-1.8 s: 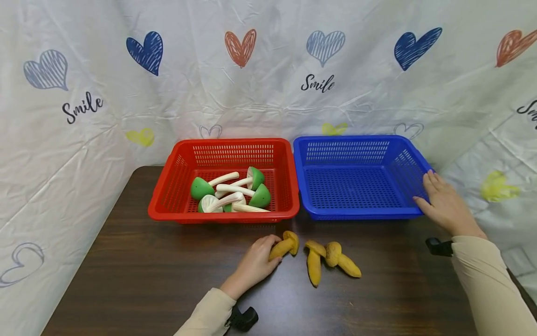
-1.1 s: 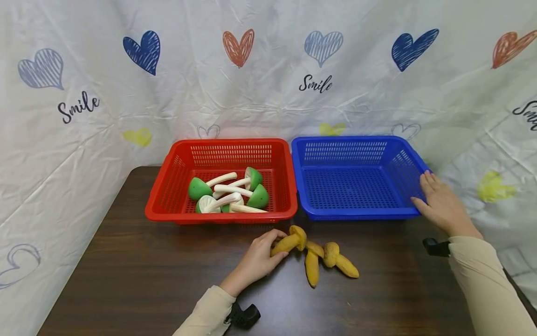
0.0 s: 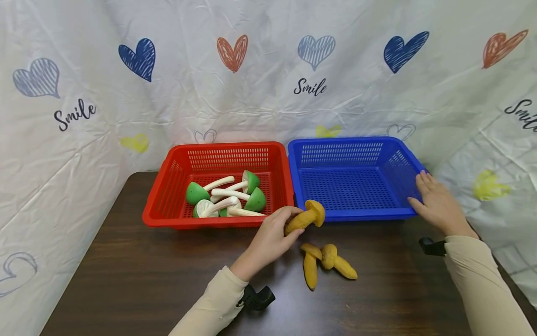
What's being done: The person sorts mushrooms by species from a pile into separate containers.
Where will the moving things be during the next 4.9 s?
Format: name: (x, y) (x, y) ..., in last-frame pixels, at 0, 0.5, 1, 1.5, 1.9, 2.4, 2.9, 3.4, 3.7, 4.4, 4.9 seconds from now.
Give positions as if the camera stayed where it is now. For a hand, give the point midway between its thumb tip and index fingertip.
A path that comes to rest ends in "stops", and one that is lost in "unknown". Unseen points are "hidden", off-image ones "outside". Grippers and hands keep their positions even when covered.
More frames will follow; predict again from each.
yellow toy mushroom: (306, 217) (311, 203) (317, 190) (321, 181) (324, 174) (327, 177) (333, 182) (335, 193) (338, 193) (335, 196) (322, 204)
left hand: (311, 222) (315, 208) (322, 194) (325, 184) (328, 174) (334, 177) (340, 181) (345, 192) (347, 192) (338, 197) (342, 196)

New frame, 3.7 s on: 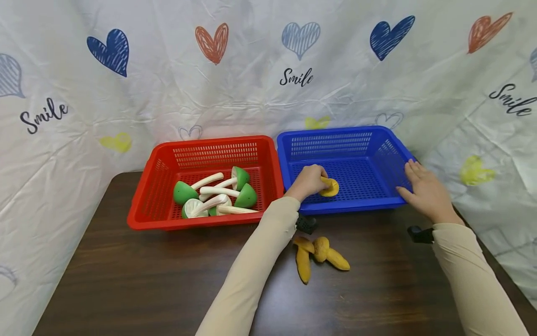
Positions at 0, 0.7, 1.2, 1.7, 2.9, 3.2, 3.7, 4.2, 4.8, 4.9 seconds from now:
yellow toy mushroom: (328, 187) (325, 189) (311, 198) stops
left hand: (337, 185) (328, 190) (332, 189) (337, 187) (326, 222) (320, 230) (305, 238) (305, 247) stops

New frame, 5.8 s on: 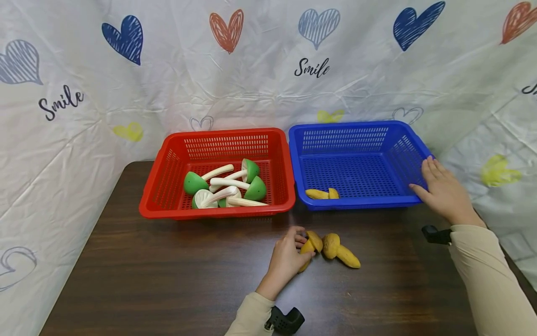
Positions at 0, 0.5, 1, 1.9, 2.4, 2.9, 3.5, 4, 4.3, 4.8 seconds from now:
yellow toy mushroom: (309, 248) (309, 247) (309, 248) (307, 243) (307, 241) (305, 238) (306, 233) (309, 224) stops
left hand: (317, 244) (318, 245) (318, 245) (317, 240) (316, 237) (315, 235) (316, 229) (318, 221) unknown

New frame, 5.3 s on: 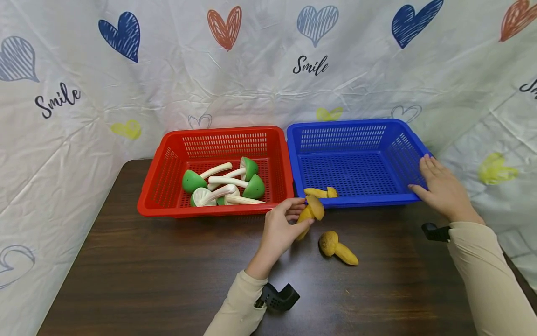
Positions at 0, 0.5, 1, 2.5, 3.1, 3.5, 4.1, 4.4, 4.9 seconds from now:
yellow toy mushroom: (308, 215) (306, 205) (311, 198) (322, 171) (327, 166) (329, 168) (335, 174) (330, 173) (320, 172)
left hand: (318, 211) (316, 201) (319, 193) (331, 166) (336, 161) (337, 166) (341, 171) (344, 170) (345, 189)

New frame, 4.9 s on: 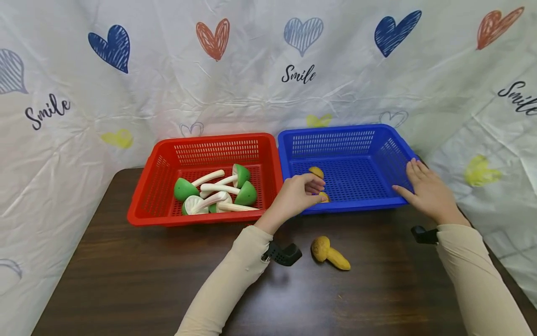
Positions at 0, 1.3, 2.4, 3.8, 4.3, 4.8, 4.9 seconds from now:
yellow toy mushroom: (331, 254) (331, 254) (332, 254) (332, 245) (326, 234) (323, 223) (323, 220)
left hand: (334, 193) (326, 254) (332, 250) (332, 235) (325, 225) (321, 214) (320, 212)

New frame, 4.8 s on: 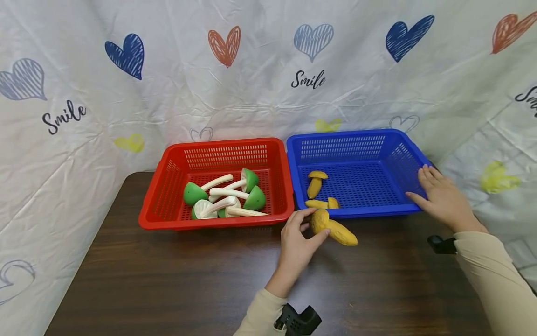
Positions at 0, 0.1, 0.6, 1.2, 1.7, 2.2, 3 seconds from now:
yellow toy mushroom: (333, 229) (333, 226) (329, 216) (327, 199) (327, 188) (333, 180) hidden
left hand: (331, 220) (330, 218) (326, 207) (326, 192) (327, 179) (335, 172) unknown

